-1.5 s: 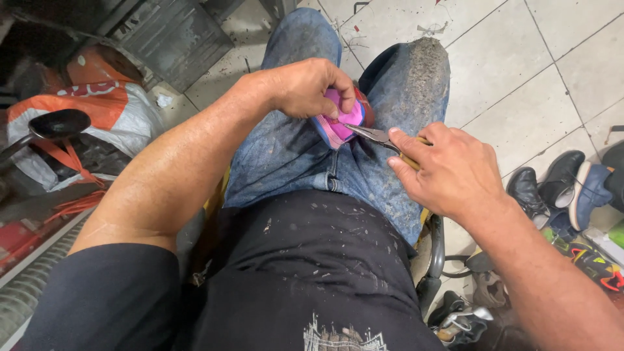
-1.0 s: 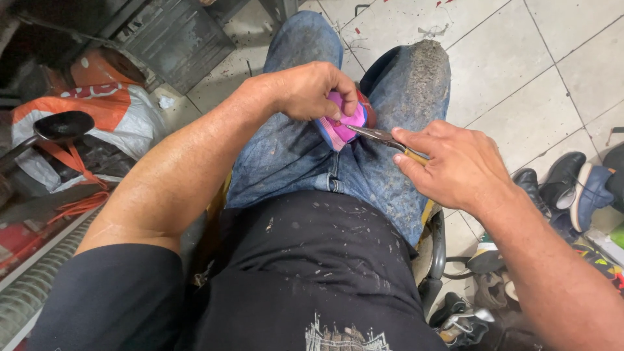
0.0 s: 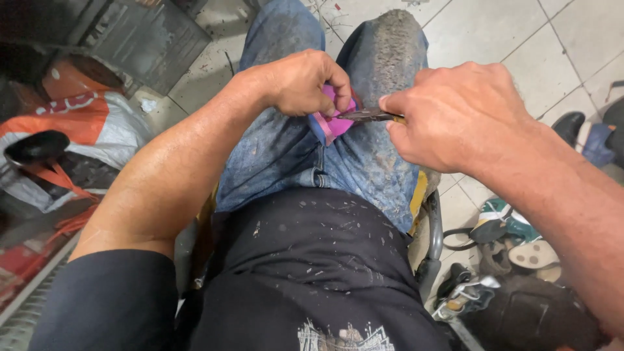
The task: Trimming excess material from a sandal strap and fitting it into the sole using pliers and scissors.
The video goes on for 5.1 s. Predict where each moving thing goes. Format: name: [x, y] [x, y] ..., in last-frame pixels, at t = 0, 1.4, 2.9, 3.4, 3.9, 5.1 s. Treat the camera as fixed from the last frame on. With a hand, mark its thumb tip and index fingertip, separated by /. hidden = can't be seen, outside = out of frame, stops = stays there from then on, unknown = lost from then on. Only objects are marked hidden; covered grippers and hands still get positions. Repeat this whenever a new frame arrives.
pink and blue sandal with red strap: [335, 117] [344, 118] [338, 118] [339, 114] [354, 100] [374, 104]
yellow-handled needle-nose pliers: [376, 115] [380, 112] [360, 109] [360, 104] [388, 112] [424, 118]
left hand: [328, 111]/[342, 114] [339, 110]/[349, 116] [335, 110]/[347, 110] [335, 105]/[348, 107] [351, 131]/[353, 71] [373, 116]/[401, 79]
right hand: [396, 115]/[383, 107] [398, 115]/[396, 118] [374, 112]/[398, 109] [376, 111]/[395, 109] [388, 124]/[422, 119] [463, 143]/[463, 144]

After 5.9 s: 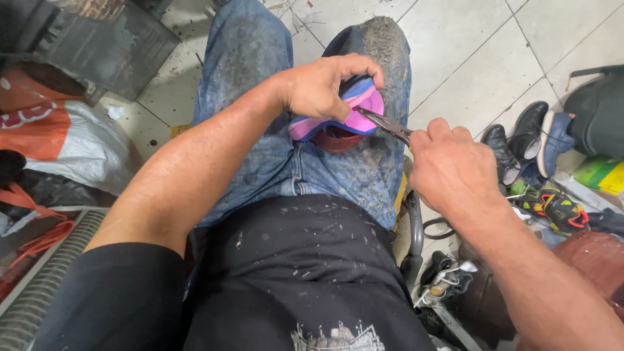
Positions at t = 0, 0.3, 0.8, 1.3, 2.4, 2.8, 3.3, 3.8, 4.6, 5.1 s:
pink and blue sandal with red strap: [346, 119] [343, 120] [345, 119] [343, 115] [367, 118] [360, 114] [359, 115] [357, 114] [361, 114] [354, 117]
yellow-handled needle-nose pliers: [396, 130] [397, 131] [411, 108] [403, 104] [398, 145] [397, 141] [398, 137] [400, 137] [388, 141] [383, 138]
left hand: [346, 114]/[380, 90] [342, 117]/[381, 88] [346, 119]/[382, 88] [349, 114]/[382, 84] [356, 133]/[391, 97] [359, 124]/[383, 88] [367, 130]/[383, 88] [365, 128]/[383, 87] [344, 109]/[387, 88] [344, 92]/[345, 99]
right hand: [428, 160]/[429, 151] [426, 161]/[426, 151] [458, 134]/[427, 117] [435, 114]/[416, 125] [410, 150]/[403, 156] [421, 176]/[411, 153] [427, 166]/[423, 164] [430, 162]/[426, 163] [411, 175]/[408, 167] [406, 170]/[403, 164]

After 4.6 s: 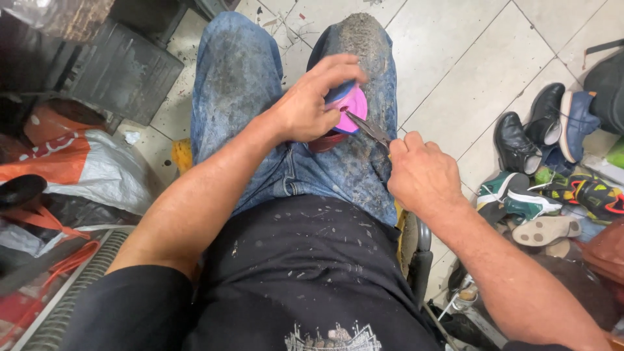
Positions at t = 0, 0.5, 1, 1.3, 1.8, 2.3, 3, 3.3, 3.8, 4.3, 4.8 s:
pink and blue sandal with red strap: [343, 111] [340, 115] [337, 115] [330, 113] [331, 112] [317, 108] [312, 103] [311, 103] [315, 100] [331, 104] [323, 98]
yellow-handled needle-nose pliers: [379, 137] [374, 134] [379, 124] [378, 119] [370, 118] [360, 109] [350, 101] [349, 100] [350, 98] [375, 88] [377, 92]
left hand: [327, 109]/[364, 82] [326, 93]/[329, 99] [337, 92]/[331, 102] [337, 90]/[335, 99] [321, 82]/[311, 89] [316, 83]/[313, 93] [305, 82]/[305, 93] [306, 81]/[310, 90] [309, 82]/[309, 87] [341, 106]/[345, 80] [316, 88]/[346, 74]
right hand: [407, 168]/[403, 161] [401, 163]/[397, 158] [412, 151]/[406, 144] [410, 147]/[403, 140] [402, 144]/[398, 142] [401, 126]/[400, 135] [392, 111]/[396, 119] [391, 110]/[394, 118] [379, 108]/[396, 119] [413, 97]/[414, 96] [407, 100]/[401, 119]

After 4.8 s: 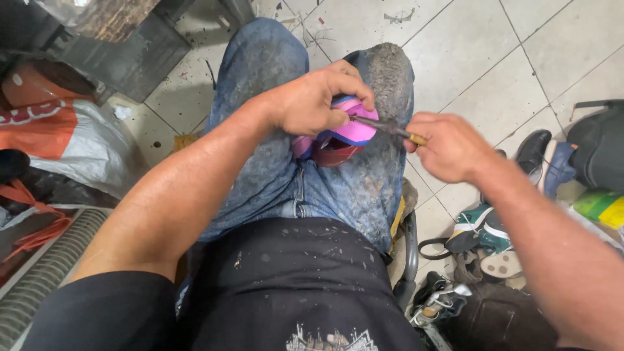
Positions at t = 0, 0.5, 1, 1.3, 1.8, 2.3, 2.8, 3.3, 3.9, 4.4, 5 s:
pink and blue sandal with red strap: [344, 131] [344, 127] [352, 140] [352, 142] [359, 141] [361, 138] [360, 138] [362, 138] [361, 140] [365, 146] [371, 146]
yellow-handled needle-nose pliers: [394, 130] [383, 142] [394, 158] [389, 166] [402, 163] [401, 161] [398, 157] [401, 158] [397, 159] [388, 181] [382, 188]
left hand: [338, 119]/[371, 113] [347, 153]/[361, 110] [354, 166]/[370, 126] [354, 167]/[371, 125] [361, 169]/[379, 129] [364, 165]/[379, 122] [363, 164]/[378, 124] [364, 169]/[382, 127] [360, 173]/[380, 126] [359, 182]/[386, 138] [369, 166]/[388, 148]
right hand: [421, 144]/[412, 160] [390, 159]/[383, 161] [419, 161]/[412, 170] [411, 177]/[404, 187] [436, 168]/[428, 177] [425, 192]/[418, 179] [423, 188]/[421, 184] [427, 188]/[412, 164] [422, 180]/[422, 185] [407, 201]/[406, 209] [386, 211]/[391, 217]

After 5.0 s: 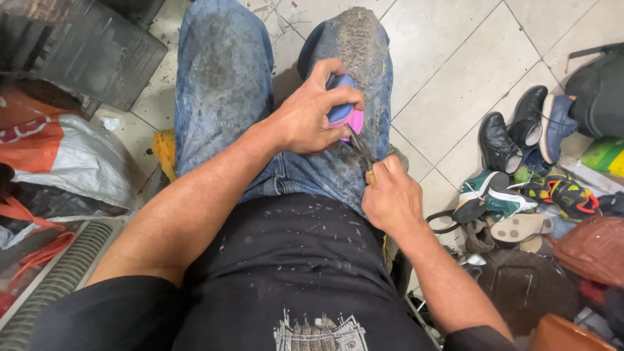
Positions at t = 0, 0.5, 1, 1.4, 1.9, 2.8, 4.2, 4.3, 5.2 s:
pink and blue sandal with red strap: [343, 110] [338, 111] [332, 109] [332, 103] [309, 88] [325, 119] stops
yellow-handled needle-nose pliers: [366, 156] [396, 90] [368, 75] [404, 77] [376, 29] [380, 154] [368, 146] [366, 145] [372, 145]
left hand: [345, 132]/[360, 109] [350, 130]/[354, 101] [341, 129]/[351, 101] [332, 117]/[349, 82] [321, 80]/[329, 45] [326, 148]/[314, 90] [327, 149]/[314, 90] [327, 150]/[315, 90] [333, 149]/[316, 90]
right hand: [373, 179]/[379, 184] [355, 120]/[371, 120] [347, 120]/[373, 106] [367, 100]/[384, 107] [322, 75]/[357, 61] [398, 174]/[377, 168] [393, 160]/[388, 170] [392, 158]/[385, 167] [403, 174]/[387, 162]

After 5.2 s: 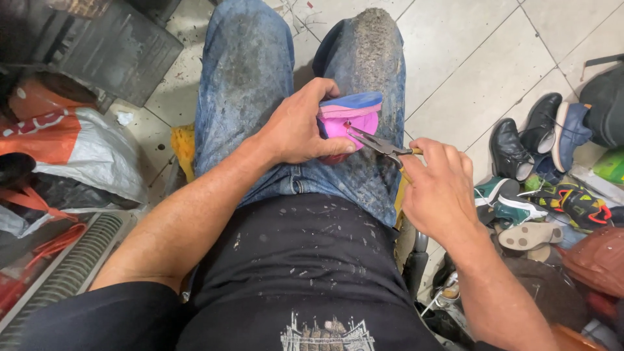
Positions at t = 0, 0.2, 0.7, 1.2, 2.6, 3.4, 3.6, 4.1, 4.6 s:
pink and blue sandal with red strap: [347, 122] [351, 122] [354, 121] [349, 122] [288, 68] [298, 12] [327, 19] [333, 20] outside
yellow-handled needle-nose pliers: [387, 148] [392, 149] [404, 155] [402, 148] [367, 170] stops
left hand: [351, 151]/[336, 92] [358, 150]/[340, 93] [361, 150]/[342, 94] [354, 147]/[337, 89] [294, 14]/[267, 24] outside outside outside outside
right hand: [419, 178]/[403, 166] [422, 182]/[406, 167] [421, 187]/[396, 168] [428, 186]/[409, 166] [303, 47]/[311, 54] [321, 5]/outside outside outside outside

